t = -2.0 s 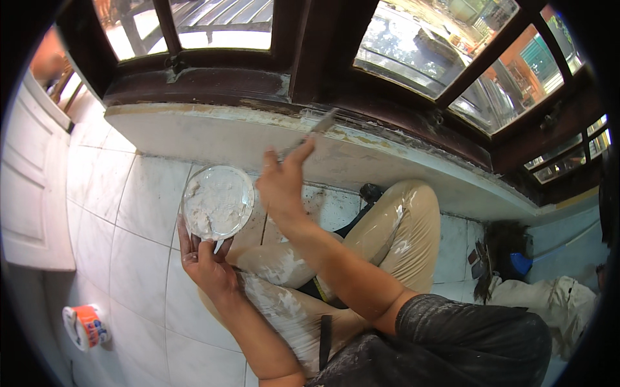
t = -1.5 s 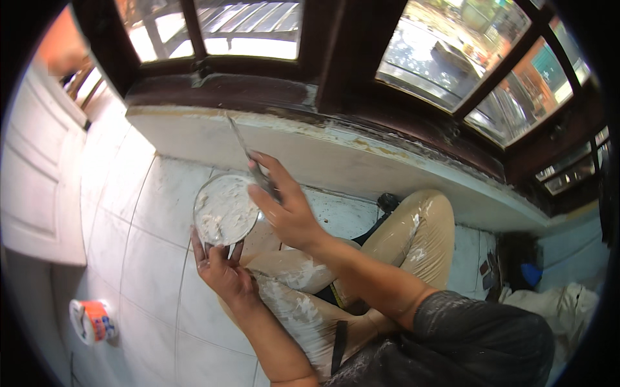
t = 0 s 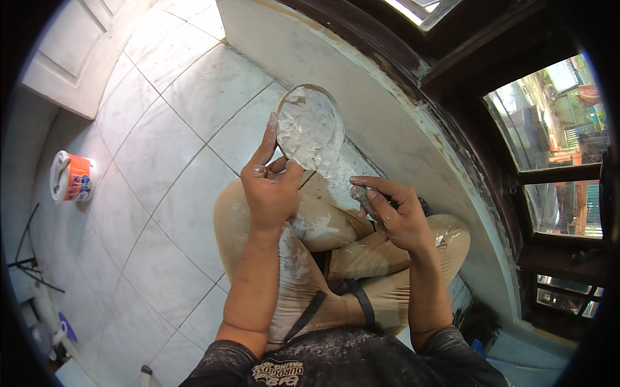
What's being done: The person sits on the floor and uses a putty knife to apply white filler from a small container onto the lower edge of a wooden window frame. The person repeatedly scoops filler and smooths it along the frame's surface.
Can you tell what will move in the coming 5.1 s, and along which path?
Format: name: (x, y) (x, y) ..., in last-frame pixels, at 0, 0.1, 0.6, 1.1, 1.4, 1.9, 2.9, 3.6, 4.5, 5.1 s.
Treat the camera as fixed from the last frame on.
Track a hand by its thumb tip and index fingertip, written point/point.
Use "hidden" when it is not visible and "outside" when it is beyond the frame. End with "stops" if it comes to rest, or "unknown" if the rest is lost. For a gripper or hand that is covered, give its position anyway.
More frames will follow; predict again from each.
metal putty knife with dark handle: (351, 188) (348, 188) (424, 159) (439, 132) (443, 138) (443, 138) (426, 193) (436, 128) (439, 133) (434, 122)
left hand: (297, 158)/(274, 116) (295, 160)/(277, 116) (284, 154)/(266, 116) (286, 156)/(270, 118) (286, 158)/(270, 119) (285, 156)/(269, 120) (287, 156)/(273, 122) (277, 157)/(264, 124) stops
right hand: (369, 191)/(354, 182) (363, 194)/(347, 183) (427, 187)/(432, 159) (447, 151)/(447, 128) (453, 160)/(454, 138) (452, 163)/(454, 140) (432, 213)/(435, 190) (442, 146)/(448, 129) (445, 153)/(452, 136) (440, 143)/(446, 125)

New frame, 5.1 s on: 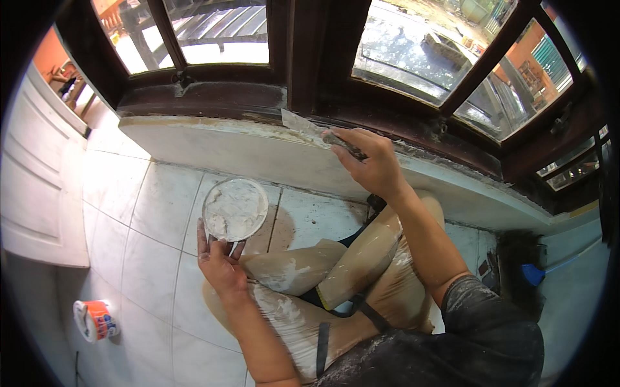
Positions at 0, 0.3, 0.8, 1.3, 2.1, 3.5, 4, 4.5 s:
round lid holding white filler: (235, 209) (235, 210) (258, 204) (256, 204) (241, 205) (264, 202) (246, 209) (287, 224)
metal putty knife with dark handle: (320, 135) (342, 146) (305, 229) (321, 222) (294, 149) (321, 234) (349, 234) (349, 179)
left hand: (222, 240)/(203, 219) (222, 242)/(202, 220) (240, 236)/(223, 213) (241, 233)/(222, 212) (227, 236)/(208, 214) (244, 235)/(228, 208) (227, 243)/(212, 217) (259, 251)/(248, 214)
right hand: (338, 148)/(332, 130) (357, 164)/(356, 145) (338, 242)/(314, 229) (338, 243)/(331, 225) (309, 181)/(303, 145) (336, 254)/(329, 230) (366, 251)/(358, 233) (355, 197)/(345, 181)

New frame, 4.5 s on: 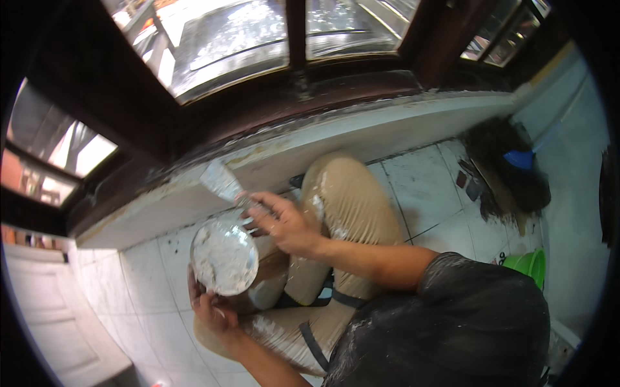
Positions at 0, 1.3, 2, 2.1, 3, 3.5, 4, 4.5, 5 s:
round lid holding white filler: (224, 256) (203, 326) (138, 274) (118, 258) (88, 238) (60, 317) (108, 262) (150, 258) (128, 263)
metal putty knife with dark handle: (238, 195) (426, 163) (441, 207) (439, 208) (475, 192) (431, 215) (426, 263) (220, 268) (167, 269)
left hand: (211, 293)/(191, 265) (197, 378)/(195, 314) (135, 326)/(110, 271) (116, 309)/(94, 254) (77, 268)/(76, 210) (67, 362)/(35, 295) (81, 289)/(102, 228) (106, 257)/(149, 231) (104, 257)/(128, 236)
right hand: (250, 210)/(240, 197) (425, 185)/(427, 173) (441, 209)/(446, 210) (441, 210)/(447, 210) (465, 203)/(471, 201) (433, 219)/(436, 222) (419, 264)/(427, 262) (237, 293)/(221, 268) (177, 276)/(165, 259)

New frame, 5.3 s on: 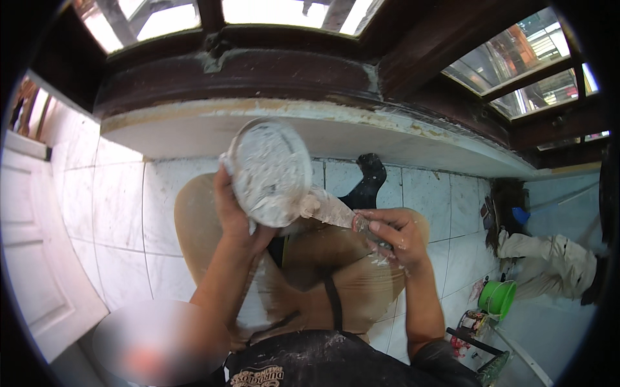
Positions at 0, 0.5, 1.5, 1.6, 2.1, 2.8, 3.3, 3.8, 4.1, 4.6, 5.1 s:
round lid holding white filler: (269, 172) (249, 168) (271, 175) (273, 176) (233, 151) (234, 154) stops
metal putty knife with dark handle: (352, 221) (393, 167) (379, 175) (368, 186) (404, 199) (405, 126) (425, 142) (422, 133) (417, 128) (393, 121) (393, 119)
left hand: (213, 165)/(263, 143) (178, 177)/(244, 134) (196, 182)/(255, 146) (200, 183)/(256, 147) (167, 167)/(220, 117) (170, 165)/(225, 121) (170, 165)/(234, 123) (175, 166)/(234, 124) (174, 168)/(234, 124) (175, 167)/(231, 124) (170, 169)/(227, 127)
right hand: (372, 225)/(358, 214) (385, 193)/(400, 175) (375, 197)/(385, 176) (369, 208)/(377, 187) (406, 227)/(409, 207) (420, 141)/(420, 122) (448, 164)/(441, 143) (443, 155)/(442, 134) (442, 146)/(442, 123) (411, 139)/(415, 124) (410, 131)/(414, 120)

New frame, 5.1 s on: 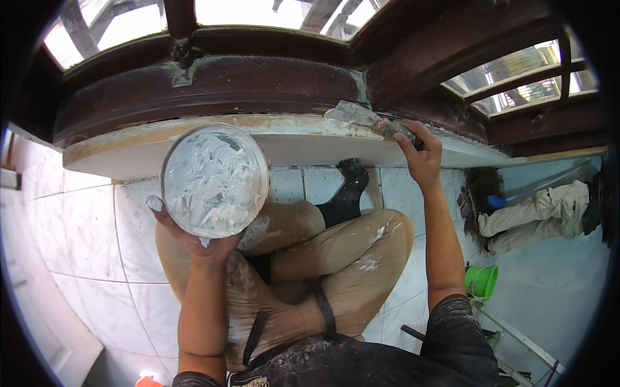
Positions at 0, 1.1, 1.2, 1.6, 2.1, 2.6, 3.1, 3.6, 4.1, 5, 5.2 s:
round lid holding white filler: (214, 181) (214, 182) (209, 182) (206, 180) (198, 181) (134, 189) (202, 186) (210, 189) (216, 191) (233, 191) (235, 192)
metal putty knife with dark handle: (376, 124) (380, 163) (369, 157) (360, 144) (334, 138) (275, 143) (279, 237) (303, 251) (286, 244) (323, 234) (324, 238)
left hand: (144, 203)/(201, 146) (139, 206)/(206, 136) (137, 205)/(201, 133) (136, 206)/(192, 133) (128, 214)/(181, 134) (96, 254)/(122, 152) (140, 214)/(199, 148) (145, 199)/(211, 145) (145, 200)/(215, 144) (170, 201)/(224, 160) (187, 200)/(222, 166)
right hand: (394, 136)/(397, 125) (359, 192)/(384, 165) (345, 187)/(379, 160) (321, 171)/(363, 154) (291, 155)/(337, 140) (230, 183)/(277, 148) (301, 274)/(284, 242) (331, 280)/(308, 256) (315, 270)/(294, 256) (352, 250)/(339, 236) (352, 245)/(334, 245)

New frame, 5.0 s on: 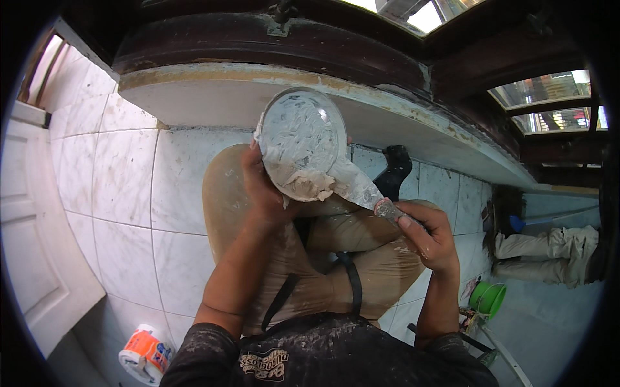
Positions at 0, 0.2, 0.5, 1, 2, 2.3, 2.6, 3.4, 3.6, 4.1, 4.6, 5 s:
round lid holding white filler: (302, 143) (302, 146) (293, 146) (283, 138) (276, 137) (278, 137) (277, 138) (277, 137) (278, 138) (277, 138) (288, 144) (296, 148)
metal putty knife with dark handle: (376, 201) (374, 207) (383, 213) (388, 134) (416, 120) (404, 112) (407, 110) (409, 110) (416, 118) (426, 125) (436, 130) (425, 159)
left hand: (238, 139)/(296, 114) (257, 142)/(290, 121) (247, 154)/(271, 127) (228, 148)/(273, 103) (213, 157)/(264, 102) (215, 158)/(267, 103) (218, 155)/(269, 104) (217, 154)/(268, 104) (217, 155)/(268, 104) (218, 157)/(263, 104) unknown
right hand: (400, 220)/(389, 207) (400, 217)/(381, 216) (413, 222)/(386, 224) (390, 164)/(397, 143) (429, 140)/(431, 117) (418, 133)/(417, 109) (426, 135)/(425, 110) (425, 133)/(426, 111) (431, 135)/(432, 116) (440, 143)/(442, 125) (447, 150)/(452, 131) (440, 180)/(438, 164)

